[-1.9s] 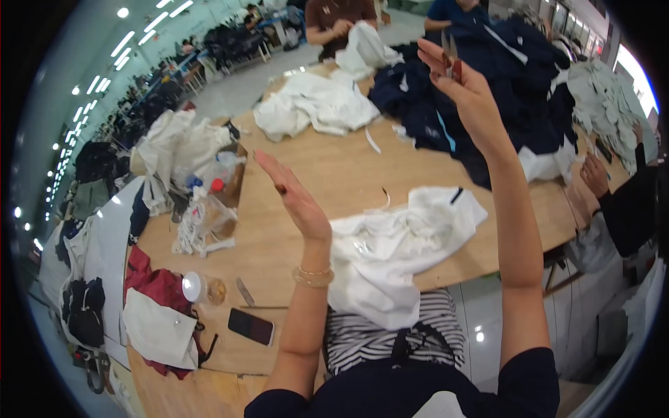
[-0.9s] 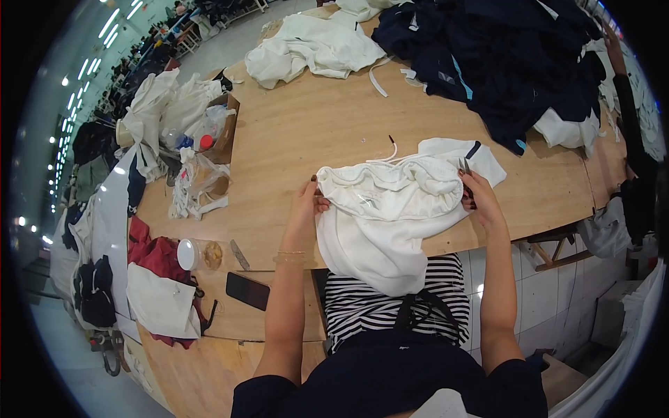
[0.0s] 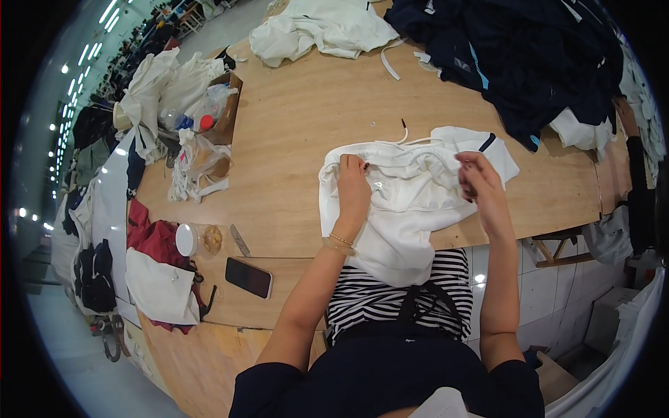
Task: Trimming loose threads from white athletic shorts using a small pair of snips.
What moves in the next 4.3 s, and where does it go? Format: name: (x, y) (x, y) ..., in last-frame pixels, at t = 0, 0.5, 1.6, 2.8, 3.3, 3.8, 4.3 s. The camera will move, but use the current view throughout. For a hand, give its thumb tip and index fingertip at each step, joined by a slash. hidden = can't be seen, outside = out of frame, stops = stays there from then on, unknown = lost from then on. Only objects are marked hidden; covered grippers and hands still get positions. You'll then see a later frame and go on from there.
white athletic shorts with navy stripes: (402, 204) (397, 199) (402, 200) (401, 201) (401, 196) (401, 188) (399, 174)
small red-handled thread snips: (465, 184) (408, 194) hidden (489, 184) (482, 160) (504, 140) (519, 117)
left hand: (360, 164)/(360, 164) (362, 178)/(362, 178) (364, 183)/(365, 181) (313, 180)/(318, 174) (329, 167)/(335, 164) (312, 152)/(320, 149) (294, 138)/(306, 126)
right hand: (466, 166)/(456, 158) (393, 178)/(399, 187) (386, 177)/(395, 181) (474, 184)/(471, 180) (471, 163)/(468, 163) (487, 144)/(489, 147) (510, 121)/(505, 115)

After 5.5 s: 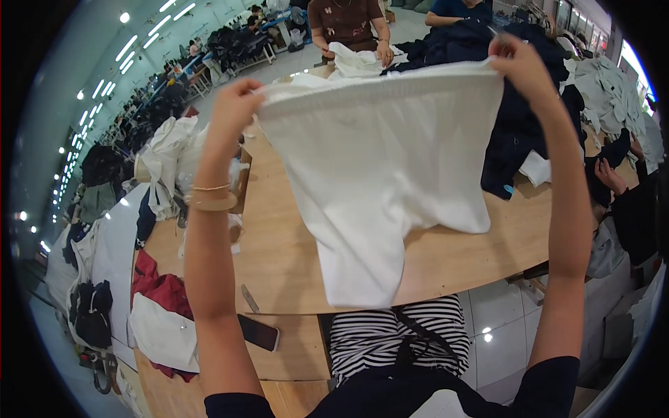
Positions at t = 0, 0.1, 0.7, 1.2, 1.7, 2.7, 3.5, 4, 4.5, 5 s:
white athletic shorts with navy stripes: (378, 167) (362, 129) (384, 192) (386, 207) (383, 203) (385, 205) (385, 205) (385, 205) (384, 203) (405, 220)
small red-handled thread snips: (499, 38) (496, 20) hidden hidden (435, 259) (528, 281) (503, 255) (475, 264) (401, 261) (470, 264)
left hand: (256, 100)/(260, 98) (239, 79)/(245, 77) (292, 249)/(288, 234) (368, 281)/(374, 276) (400, 236)/(399, 238) (425, 313)/(428, 308) (412, 319)/(418, 309) (421, 271)/(429, 254) (349, 274)/(352, 268) (305, 263)/(299, 264)
right hand: (486, 66)/(487, 61) (486, 43)/(484, 39) (486, 231)/(483, 223) (400, 240)/(408, 240) (418, 265)/(421, 266) (516, 286)/(514, 290) (491, 253)/(491, 254) (461, 259)/(456, 268) (391, 263)/(381, 255) (459, 261)/(453, 250)

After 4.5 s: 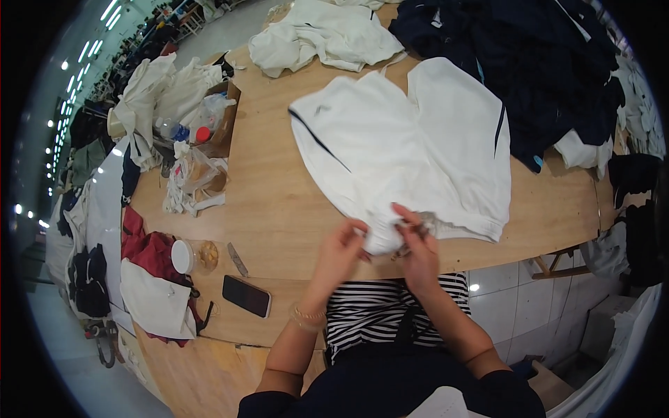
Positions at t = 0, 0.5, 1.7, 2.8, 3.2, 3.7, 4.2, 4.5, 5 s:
white athletic shorts with navy stripes: (408, 152) (428, 174) (403, 205) (403, 205) (403, 206) (406, 207) (401, 206) (401, 206) (395, 200)
small red-handled thread snips: (420, 227) (496, 244) (509, 206) (484, 197) (482, 196) (504, 206) (529, 230) (573, 234) (452, 181)
left hand: (357, 233)/(361, 226) (303, 211)/(297, 211) (446, 216)/(453, 201) (463, 181)/(465, 181) (463, 182)/(465, 181) (435, 157)/(436, 154) (413, 124)/(413, 127) (490, 305)/(500, 292) (413, 218)/(414, 209)
right hand: (409, 228)/(398, 216) (485, 238)/(481, 224) (508, 201)/(503, 187) (486, 204)/(495, 201) (484, 202)/(492, 200) (501, 211)/(508, 210) (527, 230)/(530, 227) (570, 232)/(571, 228) (469, 188)/(455, 183)

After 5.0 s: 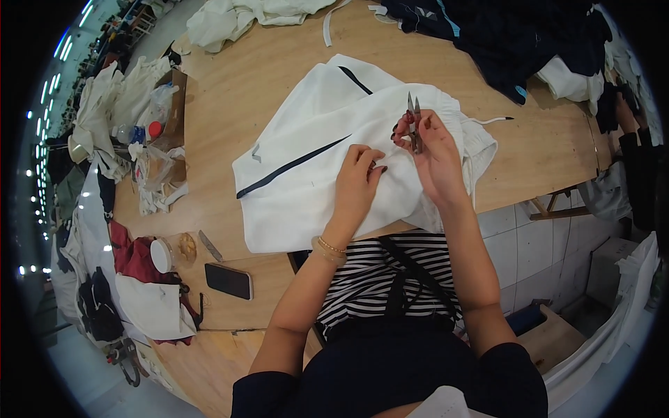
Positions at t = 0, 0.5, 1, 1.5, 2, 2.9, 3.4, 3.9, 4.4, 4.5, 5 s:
white athletic shorts with navy stripes: (358, 152) (357, 153) (356, 152) (357, 152) (357, 151) (355, 165) (345, 160) (380, 148) (387, 140) (386, 142) (370, 140)
small red-handled thread snips: (414, 119) (424, 128) (415, 151) (395, 159) (393, 159) (506, 149) (496, 132) (513, 64) (548, 84) (542, 104) (419, 186)
left hand: (381, 169)/(379, 158) (384, 167)/(381, 164) (376, 164)/(374, 159) (377, 161)/(375, 157) (376, 160)/(375, 156) (214, 204)/(211, 197) (236, 187)/(245, 184) (332, 154)/(329, 147) (290, 135)/(284, 128) (289, 141)/(288, 130) (363, 199)/(369, 183)
right hand: (435, 125)/(417, 122) (432, 129)/(422, 130) (416, 155)/(418, 145) (404, 165)/(408, 160) (400, 166)/(403, 159) (490, 151)/(493, 149) (479, 135)/(473, 132) (466, 57)/(462, 60) (518, 81)/(513, 80) (511, 111)/(508, 104) (413, 175)/(405, 157)

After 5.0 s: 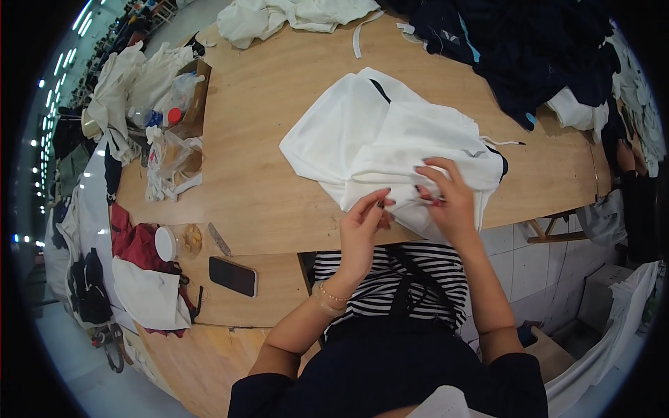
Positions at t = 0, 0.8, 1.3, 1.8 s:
small red-handled thread snips: (434, 199) (462, 216) (493, 148) (487, 140)
left hand: (380, 207)/(386, 192) (385, 194)/(396, 186) (399, 173)/(408, 172) (403, 179)/(414, 176)
right hand: (428, 187)/(424, 170) (443, 198)/(447, 186) (465, 150)/(457, 148) (461, 142)/(453, 136)

